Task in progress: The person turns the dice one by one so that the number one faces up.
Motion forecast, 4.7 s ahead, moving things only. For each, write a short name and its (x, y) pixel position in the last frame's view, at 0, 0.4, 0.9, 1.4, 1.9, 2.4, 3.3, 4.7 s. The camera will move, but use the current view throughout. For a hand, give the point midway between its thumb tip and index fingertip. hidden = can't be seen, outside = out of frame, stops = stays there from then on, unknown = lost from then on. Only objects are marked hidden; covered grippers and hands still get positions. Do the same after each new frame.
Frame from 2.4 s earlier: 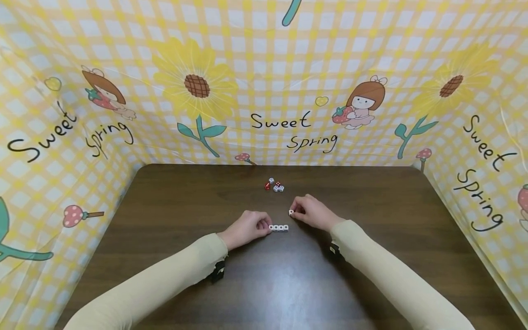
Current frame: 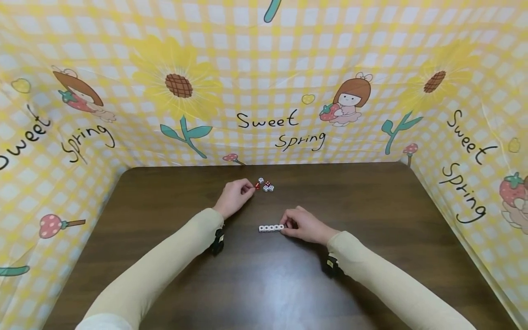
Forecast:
large red die: (257, 186) (258, 187) (257, 188) (255, 190) (256, 190) (255, 193) (254, 195) (250, 218)
left hand: (246, 190) (249, 183) (250, 187) (249, 192) (250, 190) (249, 194) (248, 196) (244, 220)

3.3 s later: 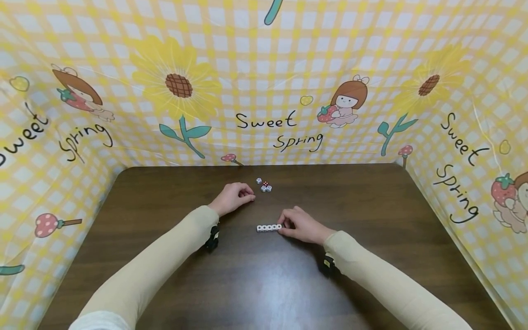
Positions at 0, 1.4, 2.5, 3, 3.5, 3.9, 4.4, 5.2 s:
large red die: (252, 195) (248, 218) (253, 226) stops
left hand: (246, 196) (242, 220) (247, 229) stops
right hand: (270, 228) (270, 228) (270, 228) (269, 229) (266, 223) (266, 196) (260, 188) (261, 191)

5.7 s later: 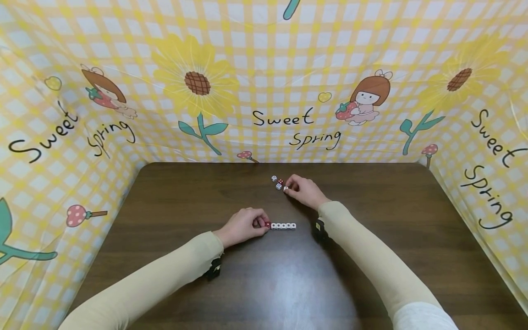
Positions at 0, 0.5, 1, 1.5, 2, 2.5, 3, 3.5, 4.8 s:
small white die: (286, 189) (286, 190) (287, 193) (292, 202) (298, 215) (301, 224) stops
left hand: (260, 226) (260, 226) (260, 226) (260, 226) (259, 226) (260, 226) (260, 226) (260, 226) (266, 176)
right hand: (277, 188) (276, 189) (277, 194) (283, 202) (288, 215) (292, 225) stops

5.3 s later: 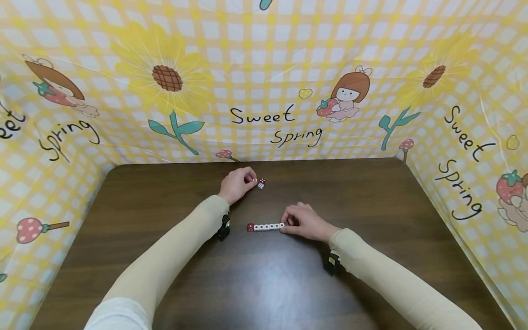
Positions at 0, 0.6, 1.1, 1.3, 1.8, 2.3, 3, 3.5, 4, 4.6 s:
small white die: (255, 181) (250, 190) (246, 204) (245, 212) (243, 225) stops
left hand: (248, 181) (244, 189) (239, 204) (238, 212) (236, 226) stops
right hand: (273, 226) (274, 227) (273, 227) (273, 227) (273, 227) (273, 227) (272, 226) (269, 219) (260, 189) (250, 185)

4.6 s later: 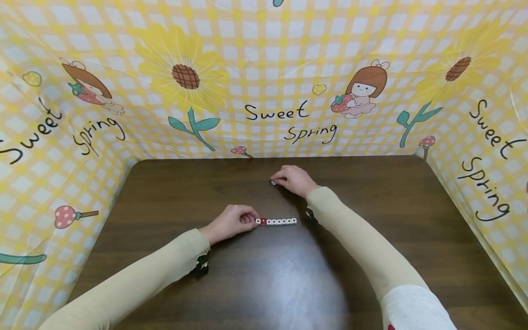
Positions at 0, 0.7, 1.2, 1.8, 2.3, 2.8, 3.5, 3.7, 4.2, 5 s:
small white die: (274, 182) (278, 185) (278, 185) (279, 186) (285, 194) (292, 205) (301, 218) stops
left hand: (249, 222) (249, 222) (249, 223) (249, 223) (249, 223) (249, 223) (249, 223) (249, 223) (249, 223) (251, 206)
right hand: (263, 181) (268, 185) (267, 185) (269, 187) (275, 195) (282, 207) (292, 220) stops

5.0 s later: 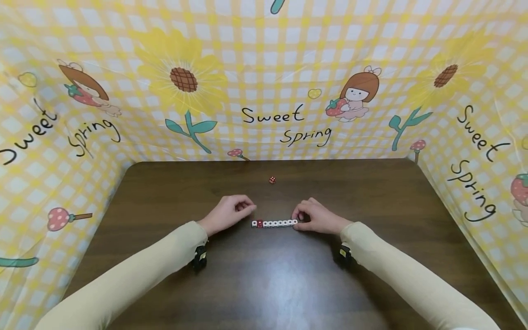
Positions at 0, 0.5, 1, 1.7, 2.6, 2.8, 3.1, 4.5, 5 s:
small red die: (272, 180) (272, 180) (274, 179) (275, 184) (274, 187) (274, 187) (275, 188) hidden (273, 194)
left hand: (247, 208) (257, 186) (265, 178) (268, 184) (266, 189) (267, 189) (267, 188) (265, 192) (266, 195)

